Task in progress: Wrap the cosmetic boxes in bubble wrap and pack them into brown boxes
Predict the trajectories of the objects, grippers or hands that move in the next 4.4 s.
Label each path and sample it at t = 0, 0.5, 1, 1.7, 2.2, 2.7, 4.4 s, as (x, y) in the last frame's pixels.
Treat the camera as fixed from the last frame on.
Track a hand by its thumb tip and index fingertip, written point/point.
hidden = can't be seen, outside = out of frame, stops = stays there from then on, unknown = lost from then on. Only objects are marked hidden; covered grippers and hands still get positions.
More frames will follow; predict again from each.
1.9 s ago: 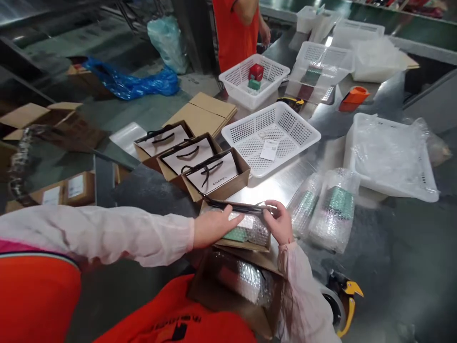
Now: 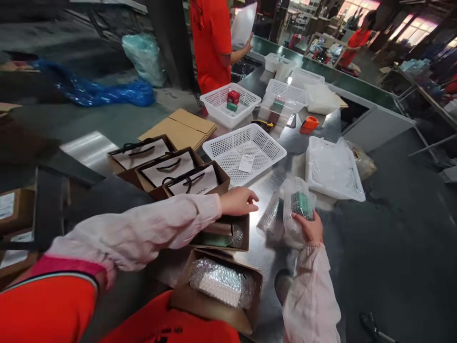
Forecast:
bubble-wrapped cosmetic boxes: (298, 210) (188, 116) (206, 174) (209, 177) (208, 180) (208, 188) hidden
bubble-wrapped cosmetic boxes: (273, 214) (273, 214) (273, 214) (273, 214) (273, 214) (273, 214) (262, 131)
left hand: (257, 209)/(257, 203) (191, 137)/(186, 104) (193, 190)/(194, 163) (198, 192)/(202, 166) (197, 189)/(201, 172) (189, 186)/(196, 181) (244, 159)/(241, 139)
right hand: (292, 213)/(309, 208) (222, 165)/(224, 155) (224, 175)/(221, 174) (225, 176)/(219, 169) (224, 177)/(217, 171) (224, 178)/(218, 171) (241, 163)/(277, 138)

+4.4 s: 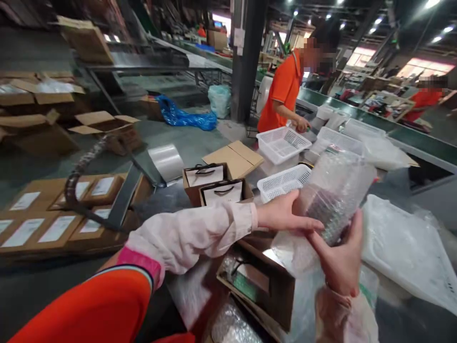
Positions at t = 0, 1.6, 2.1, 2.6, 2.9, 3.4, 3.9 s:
bubble-wrapped cosmetic boxes: (334, 195) hidden (232, 201) stops
bubble-wrapped cosmetic boxes: (368, 288) (368, 288) (368, 288) (371, 285) (309, 176) (207, 153) (222, 178)
right hand: (307, 226)/(353, 208) (251, 195)/(248, 196) (329, 242)/(341, 240) (361, 286)/(373, 295) (275, 208)/(318, 203) (228, 171)/(230, 173) (231, 175)/(229, 178)

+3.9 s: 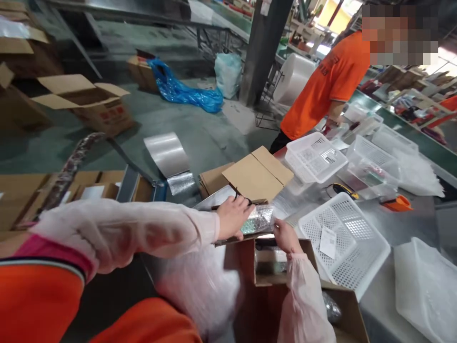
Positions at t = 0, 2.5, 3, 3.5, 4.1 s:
brown cardboard box: (244, 224) (242, 247) stops
bubble-wrapped cosmetic boxes: (256, 220) (241, 247) stops
right hand: (273, 225)/(268, 225) outside unknown

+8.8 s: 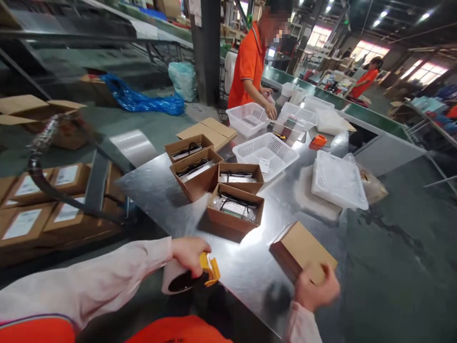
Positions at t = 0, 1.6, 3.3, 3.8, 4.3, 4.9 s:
brown cardboard box: (236, 210) (228, 249) (222, 246) (227, 247) (225, 244) (250, 274)
yellow tape dispenser: (191, 272) (180, 265) (263, 230) (233, 243) (178, 260) (185, 288)
left hand: (197, 277)/(213, 254) (173, 275)/(205, 239) (272, 231)/(268, 227) (220, 261)/(235, 239) (150, 287)/(180, 259) (204, 292)/(220, 261)
right hand: (291, 246)/(298, 239) (216, 249)/(239, 240) (201, 249)/(200, 234) (252, 230)/(251, 228) (241, 214)/(245, 228) (254, 297)/(277, 285)

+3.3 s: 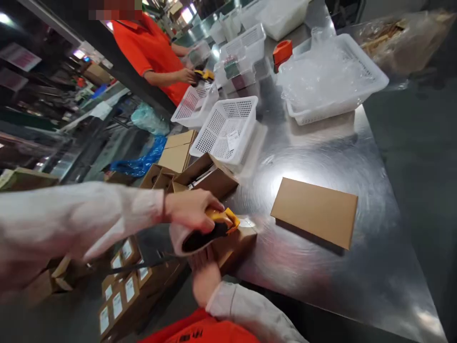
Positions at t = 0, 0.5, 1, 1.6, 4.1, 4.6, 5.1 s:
brown cardboard box: (230, 246) (219, 250) (224, 245) (250, 269) (289, 201) stops
brown cardboard box: (207, 177) (207, 177) (207, 177) (207, 177) (211, 226) (218, 225) (220, 226)
yellow tape dispenser: (204, 231) (196, 257) (166, 295) (180, 318) (143, 263) (205, 177) (192, 184)
left hand: (209, 227)/(224, 217) (180, 287)/(202, 249) (142, 335)/(171, 291) (188, 320)/(209, 273) (129, 281)/(154, 258) (210, 170)/(214, 172) (193, 184)/(204, 186)
right hand: (189, 271)/(187, 255) (217, 228)/(228, 220) (212, 213)/(231, 221) (248, 300)/(275, 270) (170, 258)/(177, 233) (181, 261)/(182, 233) (183, 250)/(183, 233)

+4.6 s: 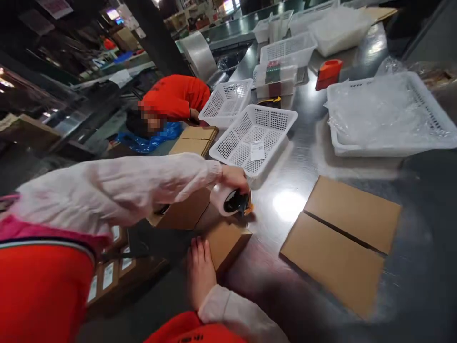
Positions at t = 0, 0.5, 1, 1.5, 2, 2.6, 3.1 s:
brown cardboard box: (225, 244) (227, 245) (218, 248) (225, 242) (227, 241) (257, 200) (257, 200)
brown cardboard box: (182, 212) (182, 212) (182, 212) (182, 212) (182, 212) (173, 192) (186, 216)
bubble-wrapped cosmetic boxes: (172, 198) (172, 198) (172, 198) (172, 198) (172, 198) (174, 193) (180, 213)
yellow tape dispenser: (232, 199) (220, 208) (196, 254) (143, 305) (170, 290) (155, 283) (111, 279)
left hand: (241, 193)/(241, 194) (223, 211)/(230, 210) (178, 282)/(202, 244) outside/(152, 299) (167, 309)/(177, 289) (136, 310)/(163, 261) (99, 300)/(126, 250)
right hand: (181, 283)/(187, 249) (185, 270)/(188, 247) (201, 263)/(209, 261) (207, 211)/(227, 218) (219, 212)/(232, 224) (130, 226)/(139, 216) (142, 239)/(149, 234)

